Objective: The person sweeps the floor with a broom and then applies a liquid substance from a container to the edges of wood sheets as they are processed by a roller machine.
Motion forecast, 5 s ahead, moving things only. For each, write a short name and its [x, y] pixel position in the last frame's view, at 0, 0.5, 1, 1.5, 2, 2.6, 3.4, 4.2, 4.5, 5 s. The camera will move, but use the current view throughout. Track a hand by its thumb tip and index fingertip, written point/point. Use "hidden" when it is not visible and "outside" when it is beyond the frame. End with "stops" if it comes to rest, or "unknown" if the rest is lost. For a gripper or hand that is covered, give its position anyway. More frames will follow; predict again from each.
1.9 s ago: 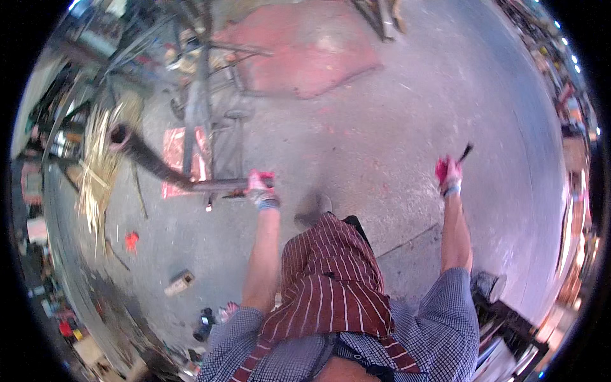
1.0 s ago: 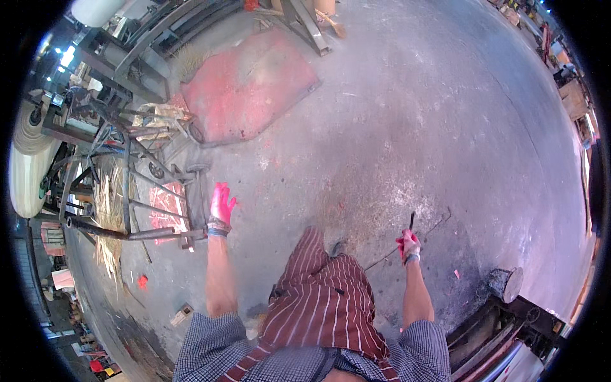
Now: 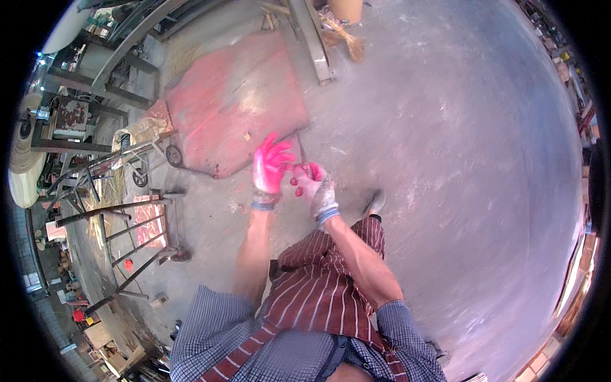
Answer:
small dark metal scraper: [304, 158] [267, 130] [301, 96] [304, 77] [315, 79] [299, 73] [443, 154] [426, 172] [440, 193] [454, 159]
short straw broom: [346, 37] [346, 37] [346, 37] [346, 37] [346, 37] [346, 37] [347, 53] [334, 96] [309, 179] [365, 256]
left hand: [258, 147]/[274, 136] [277, 140]/[275, 136] [215, 126]/[207, 138] [214, 130]/[211, 137] [227, 104]/[229, 107] [294, 76]/[298, 74] [437, 149]/[439, 153] [421, 169]/[424, 168] [434, 189]/[436, 187] [448, 159]/[449, 155]
right hand: [293, 170]/[295, 164] [283, 142]/[276, 135] [302, 101]/[294, 100] [308, 79]/[306, 83] [320, 80]/[319, 84] [311, 63]/[308, 63] [322, 35]/[321, 38] [348, 65]/[352, 69] [346, 117]/[330, 124] [363, 231]/[354, 233]

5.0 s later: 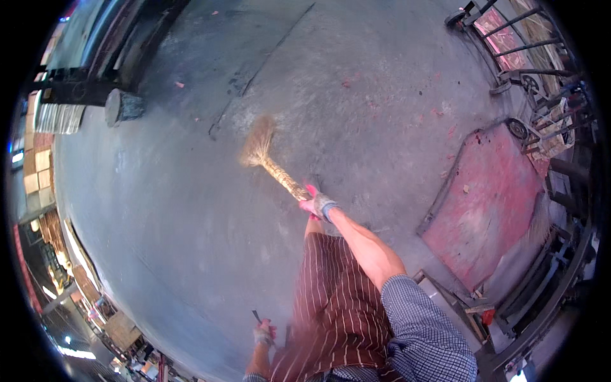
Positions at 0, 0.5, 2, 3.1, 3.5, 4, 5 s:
small dark metal scraper: [261, 322] [233, 281] [205, 151] [229, 122] [239, 117] [240, 113] [239, 74]
short straw broom: [271, 167] [420, 131] [396, 77] [331, 91] [320, 67] [407, 67] [420, 91]
left hand: [266, 319]/[268, 321] [237, 277]/[242, 279] [214, 149]/[216, 156] [238, 120]/[241, 129] [250, 116]/[252, 126] [251, 110]/[253, 119] [251, 72]/[251, 82]
right hand: [300, 204]/[305, 189] [425, 158]/[425, 159] [401, 91]/[398, 92] [324, 109]/[334, 105] [332, 78]/[334, 78] [411, 83]/[415, 84] [424, 111]/[428, 112]

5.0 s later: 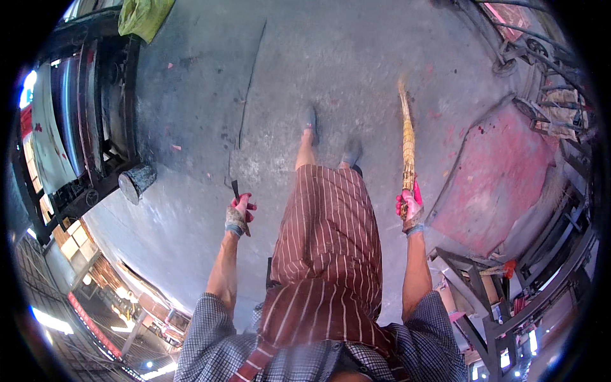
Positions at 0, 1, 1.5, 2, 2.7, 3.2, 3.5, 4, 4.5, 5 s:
small dark metal scraper: [238, 199] [246, 225] [227, 225] [224, 184] [236, 150] [259, 67] [312, 5] outside outside outside
short straw broom: [408, 143] [278, 122] [338, 102] [347, 81] [456, 137] [453, 112] [453, 119] [466, 135] [484, 41] [478, 99]
left hand: [247, 195]/[250, 196] [252, 224]/[256, 225] [234, 223]/[239, 225] [230, 184]/[235, 187] [244, 157]/[245, 161] [271, 74]/[263, 80] [318, 16]/[311, 21] outside outside outside
right hand: [406, 192]/[413, 180] [300, 142]/[293, 149] [364, 134]/[353, 136] [362, 113]/[351, 116] [434, 155]/[429, 150] [437, 127]/[433, 127] [428, 131]/[424, 128] [440, 137]/[437, 132] [471, 47]/[466, 47] [450, 103]/[449, 92]

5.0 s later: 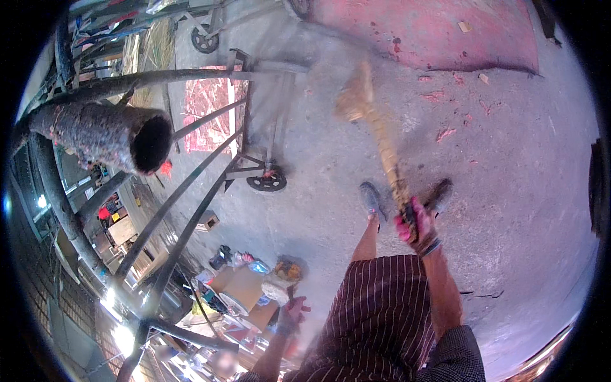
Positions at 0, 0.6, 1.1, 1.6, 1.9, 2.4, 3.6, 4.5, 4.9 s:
small dark metal scraper: [291, 299] [294, 302] [285, 286] [295, 283] [301, 267] [311, 222] [440, 39] outside outside
short straw broom: [379, 134] [366, 126] [378, 105] [426, 106] [505, 139] [563, 203] [504, 164] [510, 57] [499, 179]
large red floor mat: [434, 31] [434, 31] [434, 31] [434, 31] [434, 31] [434, 31] [497, 6] outside outside
left hand: [301, 301]/[304, 300] [304, 305]/[307, 304] [298, 288]/[301, 287] [303, 285]/[307, 282] [313, 271]/[315, 270] [320, 221]/[323, 215] [436, 39]/[434, 34] outside outside
right hand: [413, 195]/[401, 210] [387, 171]/[383, 178] [400, 151]/[397, 159] [447, 145]/[443, 152] [506, 201]/[499, 204] [540, 234]/[539, 234] [471, 212]/[466, 206] [488, 70]/[480, 72] [454, 202]/[450, 205]

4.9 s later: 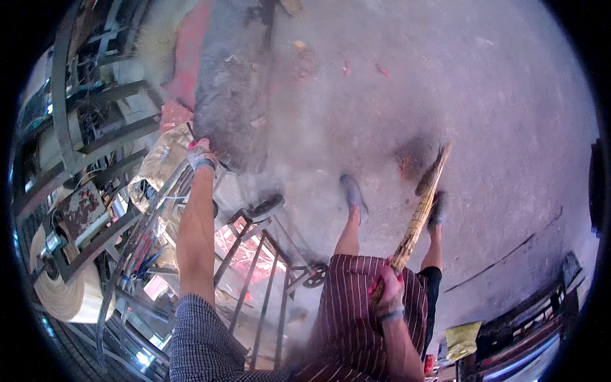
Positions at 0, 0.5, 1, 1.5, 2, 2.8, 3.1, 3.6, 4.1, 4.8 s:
small dark metal scraper: [196, 140] [189, 145] [187, 141] [181, 146] [180, 141] [188, 144] [183, 147] [195, 148] [208, 151] [193, 175]
short straw broom: [422, 205] [315, 138] [331, 114] [257, 126] [256, 110] [252, 177] [271, 144] [296, 162] [338, 166] [421, 99]
large red floor mat: [227, 81] [219, 86] [212, 95] [207, 101] [209, 97] [213, 98] [214, 103] [212, 92] [213, 88] [210, 76]
left hand: [203, 140]/[198, 140] [200, 144]/[194, 143] [196, 144]/[192, 145] [189, 147]/[189, 151] [192, 144]/[192, 147] [200, 143]/[199, 147] [195, 146]/[193, 150] [204, 149]/[203, 152] [219, 152]/[219, 154] [203, 170]/[201, 172]
right hand: [383, 262]/[381, 265] [309, 214]/[310, 211] [321, 188]/[326, 189] [259, 186]/[262, 191] [255, 186]/[260, 182] [267, 263]/[273, 256] [273, 207]/[277, 210] [320, 197]/[324, 200] [381, 217]/[382, 208] [464, 197]/[464, 186]

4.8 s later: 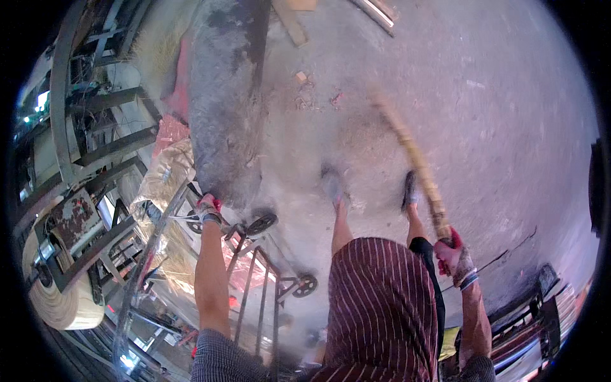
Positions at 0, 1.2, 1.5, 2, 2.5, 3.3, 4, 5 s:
small dark metal scraper: [201, 196] [215, 187] [253, 175] [291, 163] [333, 179] [317, 258] [320, 305] [404, 217]
short straw broom: [415, 158] [302, 129] [431, 158] [420, 161] [495, 240] [498, 230] [407, 245] [570, 140]
large red floor mat: [221, 100] [228, 94] [251, 64] [273, 66] stops
left hand: [212, 192]/[209, 193] [229, 188]/[229, 190] [267, 178]/[266, 182] [304, 173]/[304, 168] [344, 188]/[343, 182] [329, 261]/[329, 257] [328, 295]/[329, 293] [414, 220]/[412, 214]
right hand: [438, 241]/[440, 230] [292, 199]/[293, 199] [375, 219]/[378, 218] [383, 247]/[383, 237] [456, 274]/[453, 275] [467, 245]/[464, 253] [399, 283]/[391, 276] [544, 176]/[543, 158]

